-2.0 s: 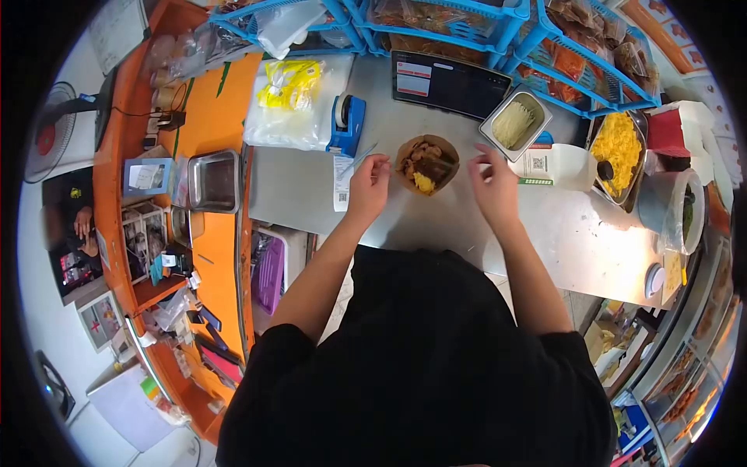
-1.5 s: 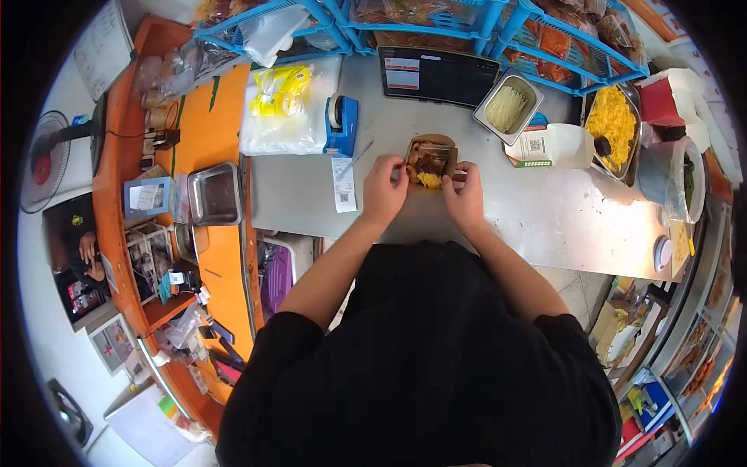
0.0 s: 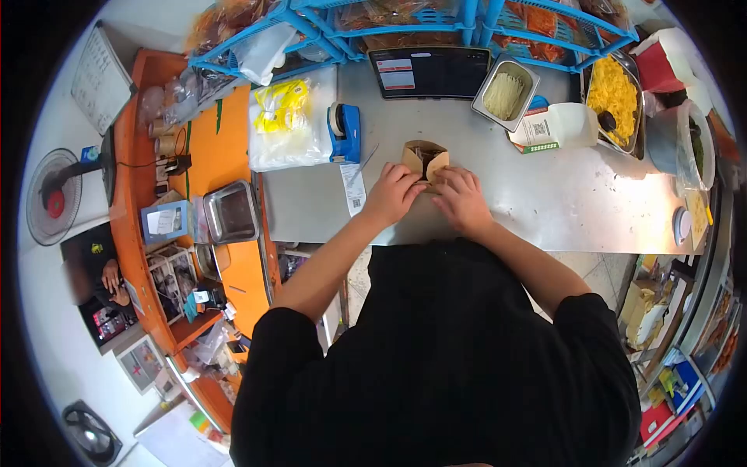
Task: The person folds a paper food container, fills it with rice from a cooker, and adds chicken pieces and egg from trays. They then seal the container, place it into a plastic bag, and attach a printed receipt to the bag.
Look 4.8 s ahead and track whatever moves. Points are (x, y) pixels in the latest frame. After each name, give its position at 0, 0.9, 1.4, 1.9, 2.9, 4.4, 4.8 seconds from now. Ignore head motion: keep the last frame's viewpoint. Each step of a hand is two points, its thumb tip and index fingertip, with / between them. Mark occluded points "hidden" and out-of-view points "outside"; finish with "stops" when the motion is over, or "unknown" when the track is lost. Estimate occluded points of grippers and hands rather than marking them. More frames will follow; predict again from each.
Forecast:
left hand: (422, 193)/(420, 175) (425, 180)/(427, 159) (423, 175)/(409, 175) (427, 176)/(413, 176) (419, 190)/(406, 182) (422, 182)/(407, 176) (418, 179)/(408, 174)
right hand: (434, 202)/(436, 185) (435, 187)/(441, 176) (435, 167)/(443, 165) (438, 174)/(454, 170) (421, 181)/(425, 185) (435, 169)/(447, 160) (433, 172)/(444, 166)

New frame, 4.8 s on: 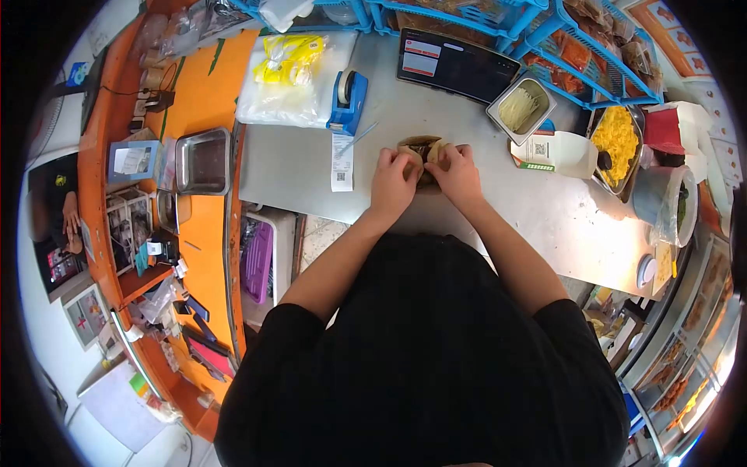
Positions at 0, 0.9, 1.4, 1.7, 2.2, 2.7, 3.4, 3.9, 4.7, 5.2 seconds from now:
brown paper food box: (423, 161) (423, 159) (432, 159) (432, 158) (431, 157) (429, 160) (430, 158) (427, 158) (432, 185) (432, 207)
left hand: (416, 166)/(407, 159) (421, 172)/(412, 165) (424, 172)/(431, 148) (424, 162)/(427, 153) (424, 158)/(423, 153) (419, 160)/(422, 143) (422, 160)/(425, 152) (420, 161)/(422, 154) (420, 182)/(423, 180) (421, 211)/(422, 209)
right hand: (433, 163)/(444, 160) (433, 170)/(438, 163) (432, 175)/(438, 164) (428, 174)/(432, 163) (428, 173)/(431, 163) (426, 166)/(429, 160) (428, 165)/(430, 159) (429, 166)/(430, 162) (435, 177)/(435, 175) (436, 203)/(435, 200)

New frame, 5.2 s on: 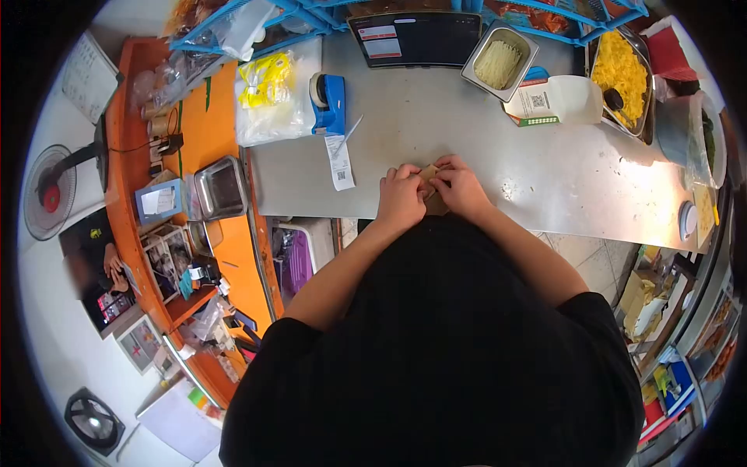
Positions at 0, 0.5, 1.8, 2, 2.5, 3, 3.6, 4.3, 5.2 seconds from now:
brown paper food box: (431, 187) (435, 191) (424, 197) (411, 188) (427, 157) (405, 137) (407, 140) (397, 139) (397, 139)
clear plastic bag: hidden hidden hidden hidden hidden hidden hidden (268, 112) (217, 95)
left hand: (420, 194)/(421, 192) (423, 198)/(422, 194) (416, 185)/(404, 175) (408, 169)/(403, 158) (293, 138)/(296, 134) (271, 127)/(254, 114) (272, 128)/(260, 114) (268, 123)/(270, 121) (186, 81)/(193, 83)
right hand: (434, 182)/(433, 179) (436, 190)/(436, 187) (442, 213)/(420, 179) (421, 213)/(405, 173) (420, 163)/(463, 163) (385, 144)/(445, 126) (388, 152)/(436, 123) (400, 158)/(443, 145) (406, 185)/(429, 174)

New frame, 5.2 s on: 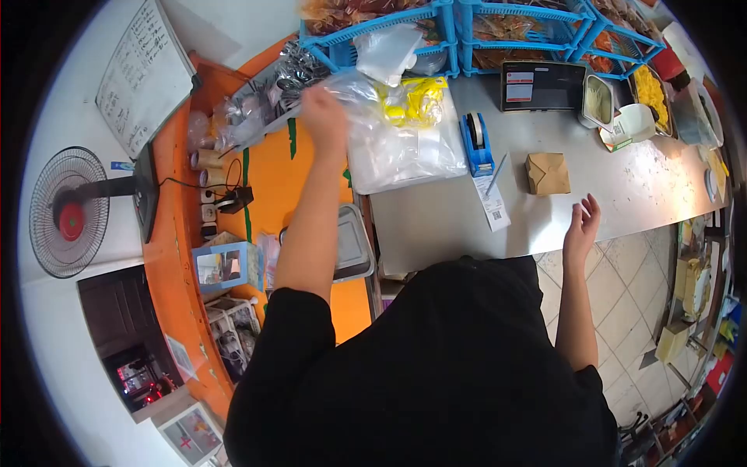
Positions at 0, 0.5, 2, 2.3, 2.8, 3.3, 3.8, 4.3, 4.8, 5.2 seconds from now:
clear plastic bag: (362, 117) (460, 230) (518, 250) (485, 240) (390, 240) (427, 213) (403, 237) (373, 245) (397, 246) (397, 242)
left hand: (320, 91)/(326, 97) (472, 232)/(462, 205) (507, 282)/(503, 270) (478, 273)/(472, 256) (369, 252)/(368, 242) (380, 242)/(356, 220) (346, 226)/(351, 217) (324, 228)/(330, 228) (393, 270)/(395, 269) (410, 284)/(406, 270)
right hand: (577, 206)/(587, 195) (467, 200)/(452, 183) (530, 295)/(530, 276) (501, 276)/(509, 267) (430, 228)/(420, 228) (470, 162)/(474, 156) (447, 213)/(449, 194) (470, 227)/(463, 223) (479, 176)/(489, 177) (360, 51)/(377, 36)

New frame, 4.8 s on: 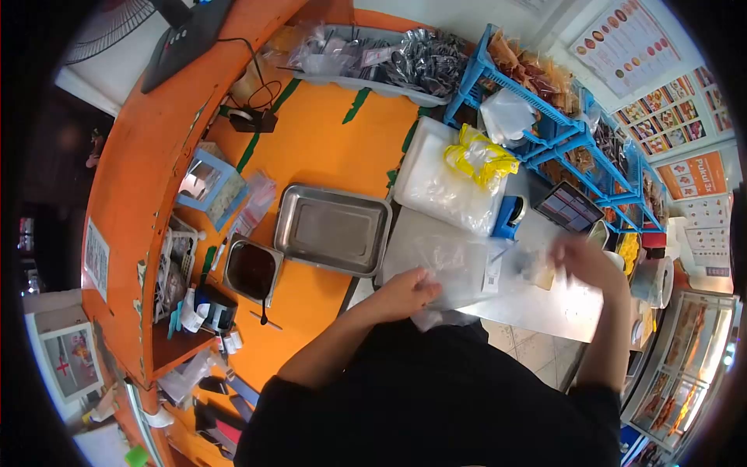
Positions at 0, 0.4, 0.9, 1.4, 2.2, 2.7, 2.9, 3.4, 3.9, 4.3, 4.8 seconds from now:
brown paper food box: (540, 273) (540, 273) (540, 273) (540, 273) (510, 294) (426, 259) (443, 260) (443, 260) (443, 260) (484, 299) (465, 316)
clear plastic bag: (449, 271) (462, 269) (460, 262) (453, 266) (443, 265) (446, 260) (445, 267) (450, 254) (457, 232) (484, 278) (486, 351)
thin disposable plastic glove: hidden (505, 118) (575, 181) (443, 257) (443, 257) hidden hidden hidden hidden hidden hidden
left hand: (438, 290)/(431, 289) (461, 309)/(457, 295) (421, 253)/(420, 256) (411, 241)/(413, 238) (416, 241)/(417, 242) (404, 231)/(399, 230) (399, 263)/(392, 243) (452, 277)/(464, 234) (460, 240)/(463, 224) (502, 267)/(512, 247) (499, 391)/(530, 348)
right hand: (553, 257)/(553, 260) (491, 96)/(507, 97) (562, 213)/(558, 196) (529, 286)/(520, 272) (507, 328)/(514, 250) (421, 268)/(420, 240) (500, 293)/(498, 271) (474, 248)/(487, 233) (488, 253)/(496, 213) (470, 332)/(494, 236) (447, 377)/(430, 318)

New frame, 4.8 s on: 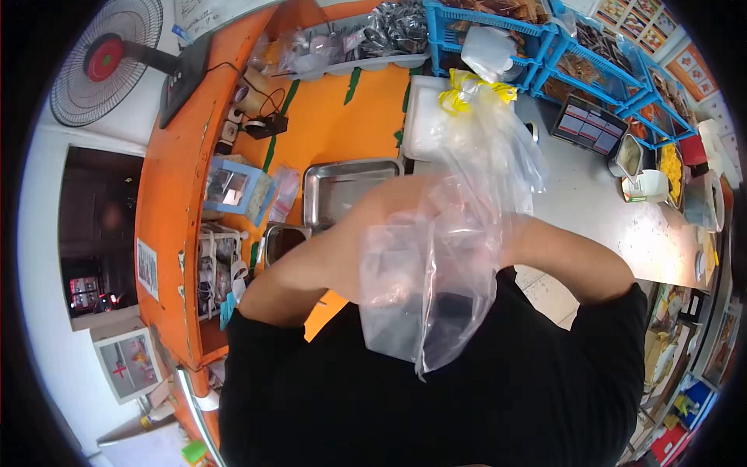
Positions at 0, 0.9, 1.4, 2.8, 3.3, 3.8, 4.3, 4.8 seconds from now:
brown paper food box: (439, 217) (378, 253) (430, 207) hidden (472, 218) (467, 210) (459, 210) (452, 196)
clear plastic bag: (449, 239) (412, 189) (379, 155) (470, 216) (467, 203) (464, 179) (458, 176) (473, 204)
left hand: (457, 279)/(484, 212) (428, 154)/(430, 115) (335, 163)/(335, 124) (460, 210)/(462, 210) (463, 214)/(459, 202) (460, 202)/(453, 202) (456, 203)/(454, 205) (451, 206)/(453, 200)
right hand: (431, 290)/(394, 221) (419, 290)/(372, 263) (411, 185)/(415, 164) (517, 201)/(511, 185) (633, 163)/(633, 164) (529, 207)/(526, 203) (467, 202)/(470, 200) (473, 186)/(466, 209)

